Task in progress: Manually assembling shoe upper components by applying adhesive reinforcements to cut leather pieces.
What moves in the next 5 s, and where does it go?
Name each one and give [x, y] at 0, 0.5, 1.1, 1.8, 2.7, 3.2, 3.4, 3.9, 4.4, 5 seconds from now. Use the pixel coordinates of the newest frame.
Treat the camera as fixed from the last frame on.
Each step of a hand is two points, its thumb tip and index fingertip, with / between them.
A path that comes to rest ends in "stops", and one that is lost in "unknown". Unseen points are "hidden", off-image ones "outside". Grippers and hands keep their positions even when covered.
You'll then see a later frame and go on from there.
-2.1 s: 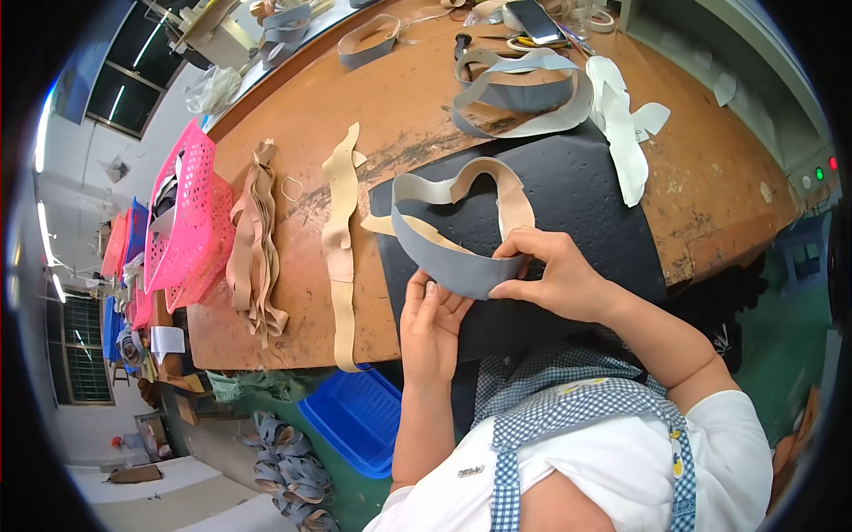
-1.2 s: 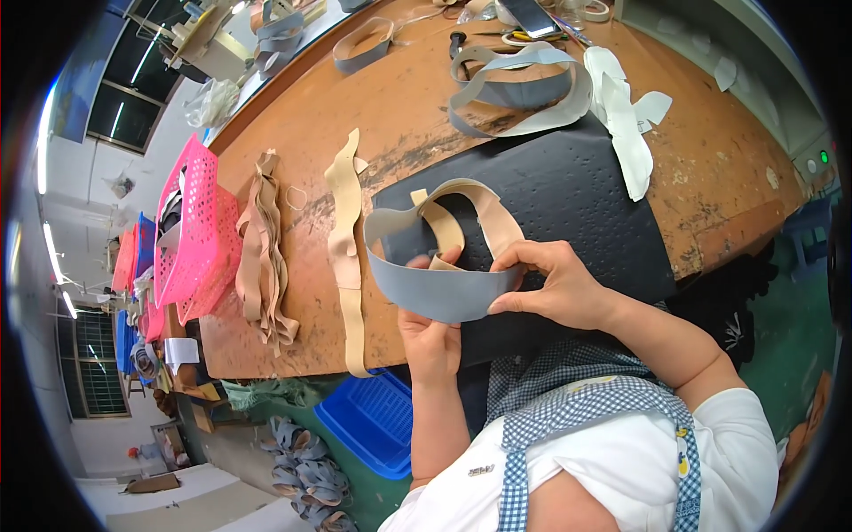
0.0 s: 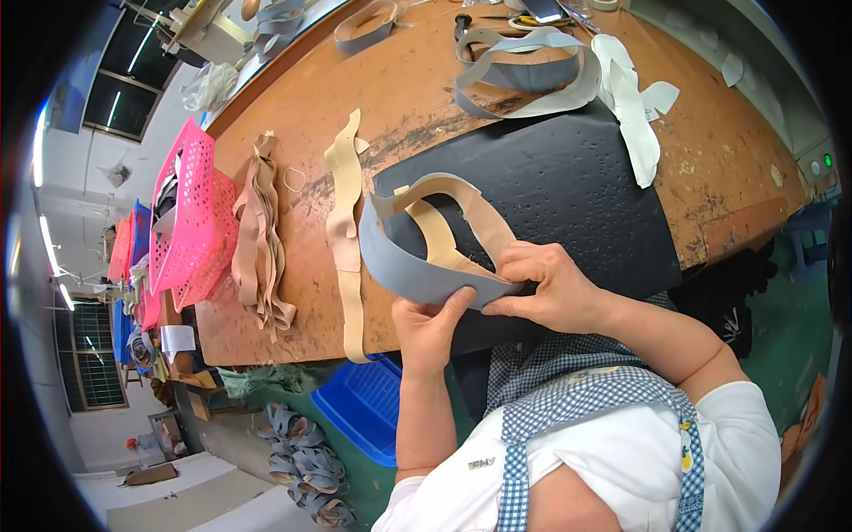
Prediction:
grey leather loop: [430, 279] [425, 280] [438, 272] [449, 275] [459, 272] [470, 274] [430, 269] [489, 261] [493, 261] [483, 262]
beige lining strip: [487, 226] [490, 224] [498, 220] [497, 220] [488, 221] [474, 202] [476, 245] [488, 289] [463, 309] [488, 285]
left hand: [470, 293]/[461, 276] [461, 287]/[449, 271] [461, 281]/[452, 270] [458, 283]/[454, 277] [442, 275]/[441, 281] [450, 266]/[439, 267] [380, 243]/[362, 242] [555, 292]/[554, 266] [538, 269]/[531, 253] [484, 293]/[466, 289]
right hand: [490, 316]/[502, 298] [492, 298]/[502, 293] [498, 292]/[507, 286] [490, 292]/[498, 289] [479, 288]/[478, 282] [463, 259]/[471, 262] [472, 244]/[469, 243] [570, 304]/[571, 305] [566, 274]/[558, 262] [541, 271]/[532, 253]

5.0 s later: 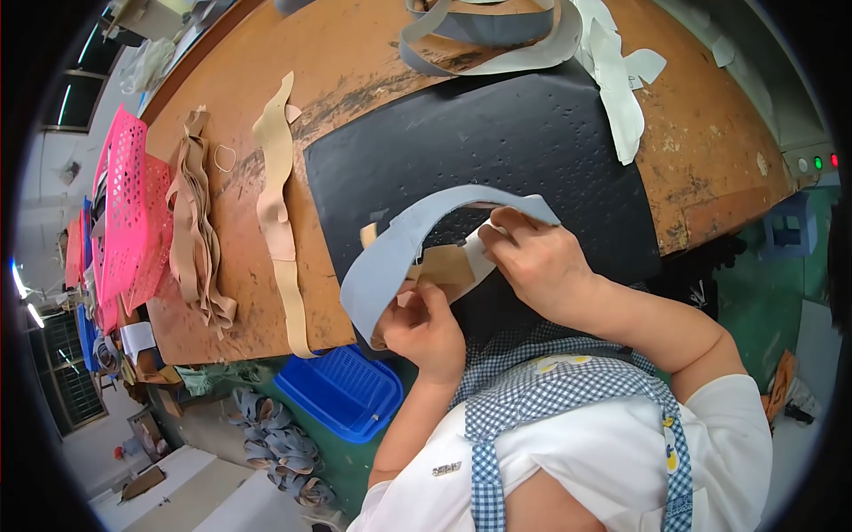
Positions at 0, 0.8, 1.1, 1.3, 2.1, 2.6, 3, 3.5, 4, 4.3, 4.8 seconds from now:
grey leather loop: [433, 246] [439, 246] [444, 239] [448, 239] [463, 237] [460, 235] [485, 232] [485, 225] [494, 221] [496, 223] [460, 224]
beige lining strip: [439, 273] [479, 254] [451, 267] [447, 265] [508, 238] [504, 229] [548, 224] [549, 220] [565, 209] [564, 209] [448, 289]
left hand: [436, 282]/[414, 279] [472, 281]/[472, 265] [475, 299]/[477, 252] [477, 299]/[482, 255] [480, 295]/[487, 247] [494, 284]/[510, 233] [494, 265]/[517, 218] [491, 271]/[541, 221] [518, 269]/[542, 217] [518, 268]/[560, 217] [537, 246]/[550, 210]
right hand: [501, 254]/[491, 235] [518, 230]/[507, 222] [500, 233]/[507, 227] [502, 237]/[508, 231] [540, 225]/[542, 218] [536, 226]/[544, 222] [575, 210]/[577, 209] [569, 214]/[575, 213] [585, 201]/[591, 203] [582, 195]/[588, 197] [519, 187]/[502, 162]

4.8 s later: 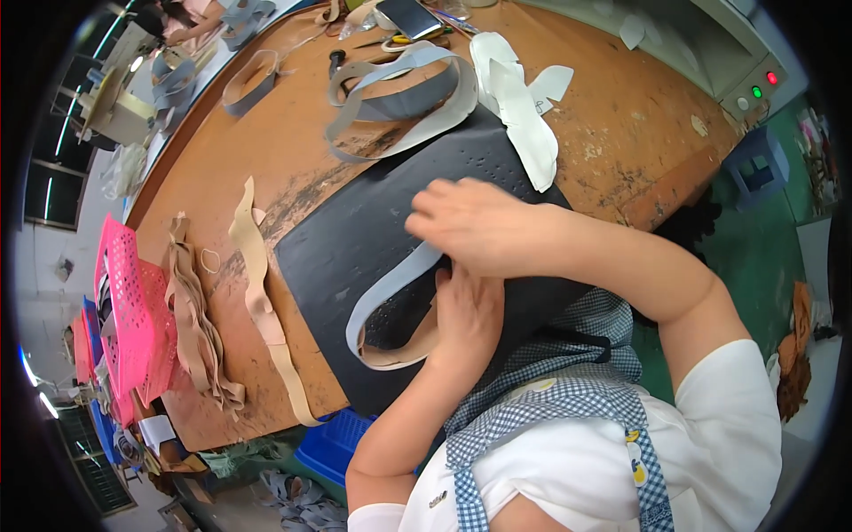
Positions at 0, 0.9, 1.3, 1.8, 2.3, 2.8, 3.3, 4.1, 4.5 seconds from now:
grey leather loop: [413, 286] [402, 268] [367, 279] [371, 278] [372, 279] [372, 281] [376, 279] [460, 271] [449, 235]
beige lining strip: [415, 343] [433, 302] [420, 279] [406, 334] [407, 325] [410, 324] [416, 323] [469, 222] [461, 261]
left hand: [489, 286]/[491, 251] [411, 347]/[406, 309] [401, 357]/[396, 324] [418, 328]/[437, 333] [418, 322]/[434, 323] [421, 323]/[437, 322] [428, 325]/[440, 322] [454, 344]/[442, 339] [420, 319]/[415, 298]
right hand: [454, 241]/[433, 224] [457, 250]/[428, 236] [443, 329]/[435, 320] [446, 328]/[435, 319] [447, 328]/[442, 319] [453, 333]/[444, 324] [453, 333]/[452, 325] [475, 287]/[475, 279] [497, 242]/[500, 238]

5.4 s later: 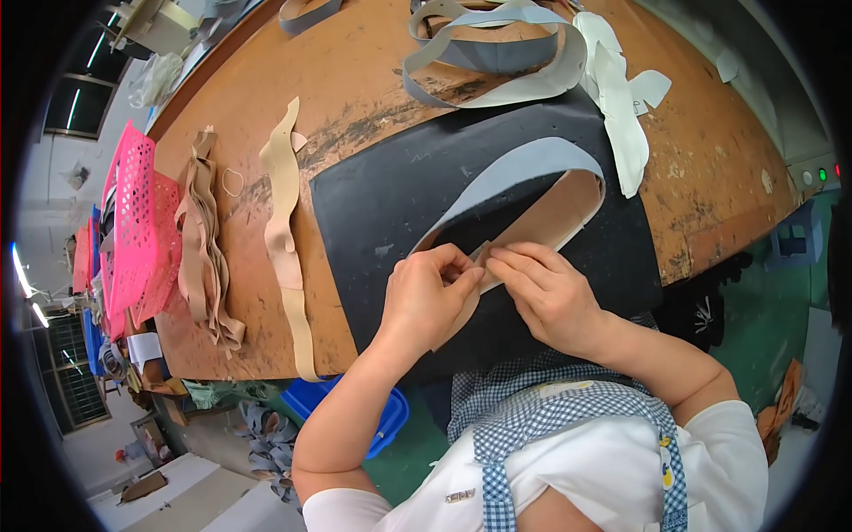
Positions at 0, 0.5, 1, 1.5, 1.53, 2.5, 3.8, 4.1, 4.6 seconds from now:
grey leather loop: [506, 219] [503, 228] [497, 231] [499, 236] [501, 235] [497, 243] [502, 233] [486, 245] [488, 228]
beige lining strip: [532, 235] [523, 240] [508, 252] [516, 251] [528, 246] [541, 251] [514, 250] [500, 261] [540, 237]
left hand: [475, 270]/[464, 273] [466, 292]/[449, 289] [454, 295]/[446, 304] [454, 305]/[442, 311] [453, 309]/[441, 314] [439, 336]/[434, 339] [415, 366]/[409, 354] [413, 358]/[417, 345] [485, 350]/[474, 310]
right hand: [519, 288]/[497, 263] [505, 309]/[491, 265] [495, 317]/[479, 275] [494, 325]/[477, 280] [494, 325]/[477, 281] [478, 353]/[453, 308] [482, 377]/[435, 332] [484, 361]/[457, 328] [512, 155]/[521, 120]

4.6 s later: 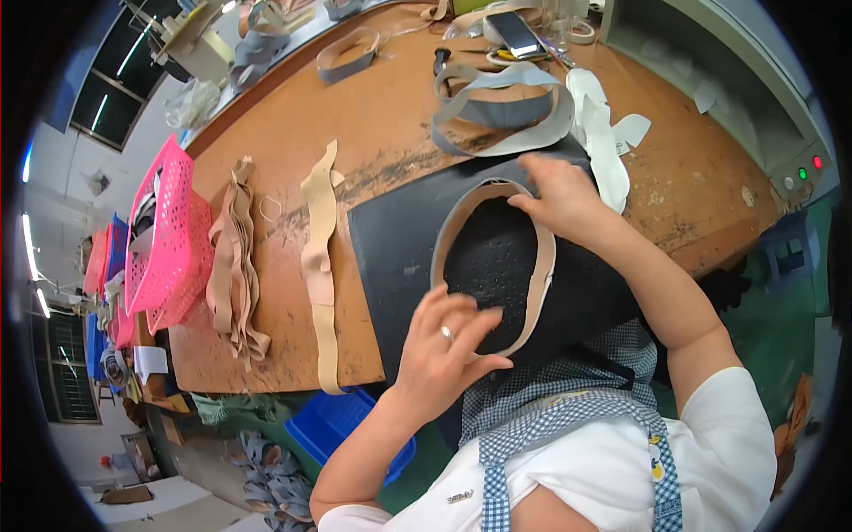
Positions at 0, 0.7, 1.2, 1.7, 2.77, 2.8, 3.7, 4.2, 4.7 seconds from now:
grey leather loop: [495, 266] [486, 335] [409, 285] [350, 56] stops
beige lining strip: [541, 273] [463, 405] [436, 356] [347, 45] stops
grey leather loop: [502, 112] [502, 112] [502, 112] [496, 118] [462, 290] [464, 298] [446, 198] stops
beige lining strip: [317, 269] [317, 269] [317, 269] [317, 269] [317, 269] [317, 269] [323, 256] [326, 259] [308, 287]
left hand: [495, 352]/[486, 312] [460, 265]/[461, 258] [358, 198]/[360, 183] [486, 109]/[481, 72] [448, 241]/[472, 180] [454, 245]/[477, 190] [335, 266]/[309, 266] [325, 264]/[315, 270] [293, 254]/[297, 253]
right hand: [514, 196]/[520, 168] [484, 262]/[500, 259] [532, 236]/[535, 256] [522, 240]/[523, 240] [500, 254]/[502, 251] [498, 255]/[498, 250] [500, 168]/[507, 143] [361, 313]/[365, 299] [322, 238]/[324, 257]

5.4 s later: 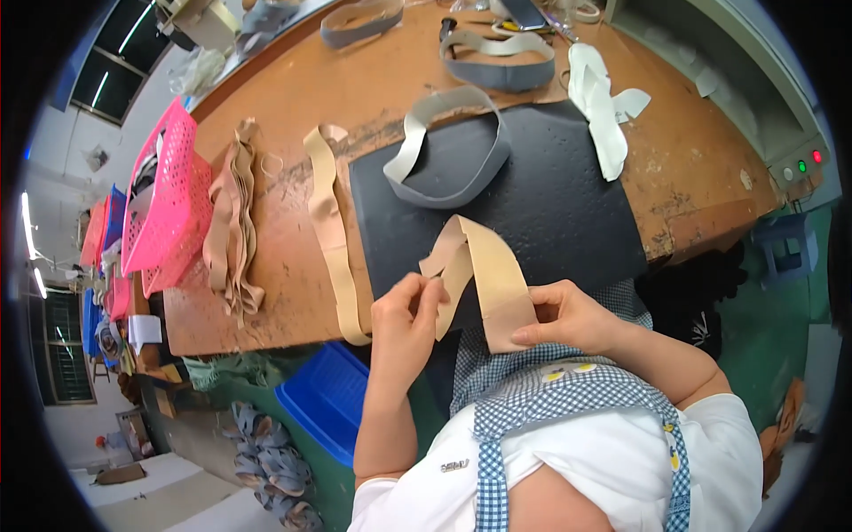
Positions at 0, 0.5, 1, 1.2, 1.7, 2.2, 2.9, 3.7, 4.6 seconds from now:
grey leather loop: [447, 146] [447, 146] [448, 147] [456, 152] [441, 219] [467, 225] [464, 225] [468, 229] [459, 170]
beige lining strip: [495, 286] [512, 301] [548, 232] [534, 224] [503, 266] [457, 228] [458, 213] [467, 219] [433, 125]
left hand: [437, 287]/[438, 299] [437, 263]/[441, 248] [515, 150]/[492, 130] [501, 158]/[491, 147] [438, 271]/[442, 247] [458, 273]/[451, 260] [452, 260]/[442, 239] [454, 275]/[447, 272] [432, 228]/[429, 209]
right hand: [513, 338]/[496, 315] [547, 356]/[528, 336] [553, 235]/[536, 225] [539, 217]/[524, 211] [480, 209]/[465, 200] [488, 241]/[463, 225] [486, 246]/[468, 228] [492, 234]/[479, 208] [482, 150]/[469, 132]

